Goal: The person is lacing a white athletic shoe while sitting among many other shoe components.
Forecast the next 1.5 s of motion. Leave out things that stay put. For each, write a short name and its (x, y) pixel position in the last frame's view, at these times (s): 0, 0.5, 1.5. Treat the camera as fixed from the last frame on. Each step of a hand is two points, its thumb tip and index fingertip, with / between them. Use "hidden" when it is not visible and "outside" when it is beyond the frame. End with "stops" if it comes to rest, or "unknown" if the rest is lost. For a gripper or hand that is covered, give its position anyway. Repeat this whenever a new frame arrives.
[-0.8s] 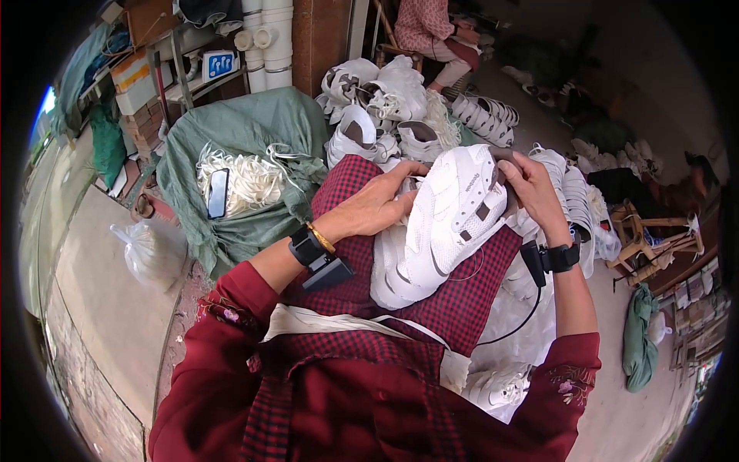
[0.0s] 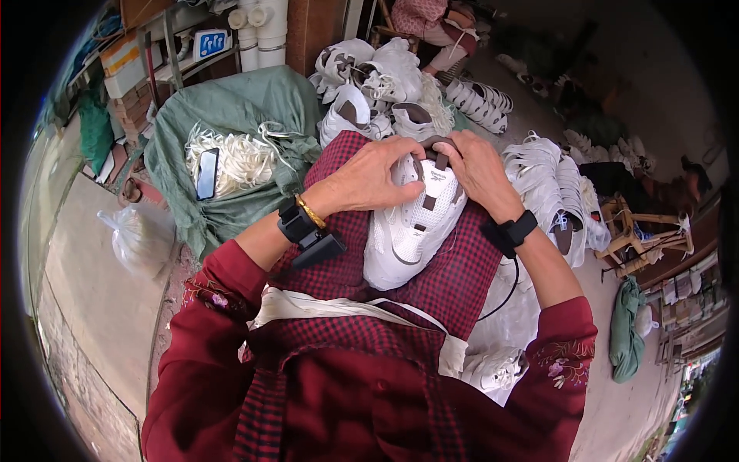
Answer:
flat white shoelace: (416, 312) (416, 312) (456, 253)
left hand: (417, 188)/(420, 156) (405, 172)/(404, 152) (411, 253)/(402, 261)
right hand: (439, 145)/(450, 147) (467, 223)/(467, 215) (511, 238)/(508, 249)

